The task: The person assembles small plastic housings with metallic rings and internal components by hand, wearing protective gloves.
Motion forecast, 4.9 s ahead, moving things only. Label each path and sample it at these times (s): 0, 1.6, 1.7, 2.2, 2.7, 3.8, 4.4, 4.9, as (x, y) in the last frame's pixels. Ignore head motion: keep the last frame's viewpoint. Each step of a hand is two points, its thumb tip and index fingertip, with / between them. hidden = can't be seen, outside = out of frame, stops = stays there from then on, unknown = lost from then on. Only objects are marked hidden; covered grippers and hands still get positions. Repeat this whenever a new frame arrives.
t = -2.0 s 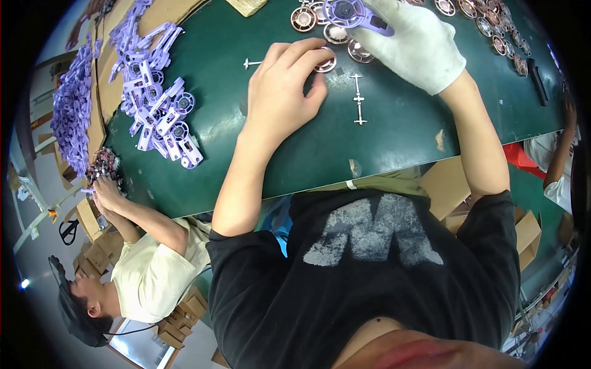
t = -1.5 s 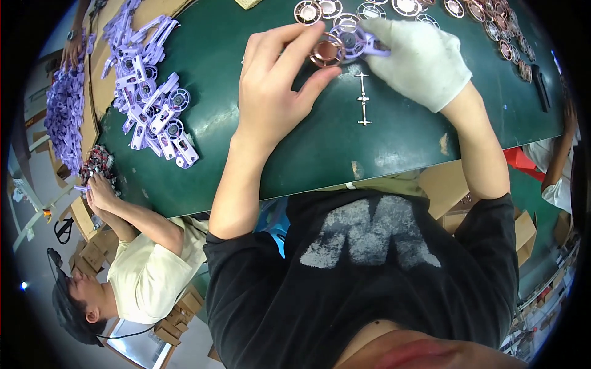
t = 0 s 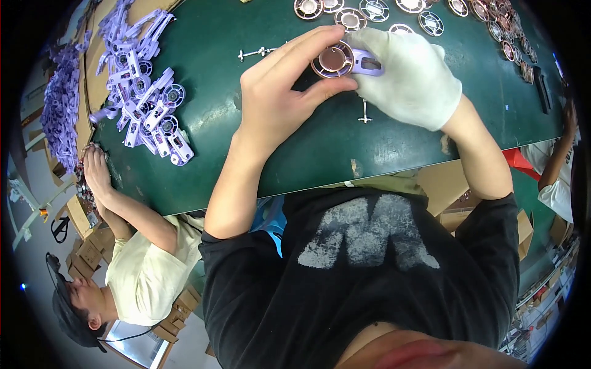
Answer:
purple plastic fan housing: hidden (180, 22) (197, 16) (329, 34) outside (353, 54) (364, 55) (359, 52)
purple plastic fan housing: hidden hidden (204, 42) (372, 93) stops
rose-gold ring grille: (308, 6) (308, 6) (308, 6) (314, 6) (319, 6) (330, 50) (336, 55) (343, 60)
left hand: (349, 80)/(339, 31) (182, 32)/(173, 24) (189, 25)/(185, 15) (359, 38)/outside (330, 24)/outside (354, 78)/(330, 24) (345, 70)/(338, 29) (361, 66)/(352, 34)
right hand: (352, 64)/(351, 47) (346, 31)/(338, 7) (348, 27)/(338, 4) (342, 38)/(319, 19) (465, 11)/(442, 13) (352, 60)/(346, 36) (351, 68)/(347, 51) (342, 67)/(358, 50)

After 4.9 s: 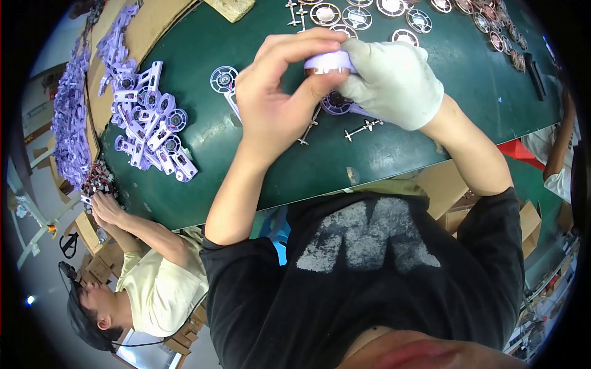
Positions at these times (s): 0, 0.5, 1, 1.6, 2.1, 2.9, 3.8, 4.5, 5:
purple plastic fan housing: (351, 106) (350, 103) (346, 92) (349, 65) (342, 60) (343, 66) outside hidden hidden
purple plastic fan housing: (229, 92) (229, 92) (229, 92) (229, 92) (229, 92) (229, 92) (229, 92) (266, 71) outside
rose-gold ring grille: (344, 32) (344, 32) (332, 35) (324, 66) (316, 57) (314, 68) outside hidden hidden
left hand: (345, 76)/(333, 47) outside (335, 49)/(347, 30) (328, 81)/(333, 50) (325, 83)/(326, 47) (329, 88)/(319, 38) outside (266, 48)/(245, 48) (367, 79)/(357, 40)
right hand: (329, 78)/(343, 60) (353, 103)/(363, 70) (360, 94)/(356, 78) (347, 69)/(344, 42) (339, 67)/(336, 38) (338, 77)/(338, 41) (353, 19)/outside (317, 85)/(318, 34) outside

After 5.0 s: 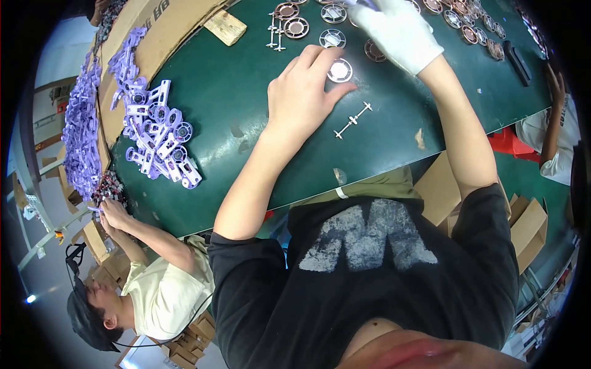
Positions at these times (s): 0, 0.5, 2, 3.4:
purple plastic fan housing: (363, 4) (321, 64) hidden hidden
rose-gold ring grille: (339, 70) (305, 62) hidden hidden
rose-gold ring grille: (295, 28) (295, 28) (295, 28) (311, 48)
left hand: (351, 88)/(339, 54) (339, 71)/(300, 49) outside (321, 59)/(307, 29)
right hand: (352, 6)/outside (333, 77)/(326, 53) (333, 36)/(334, 11) (352, 30)/(356, 2)

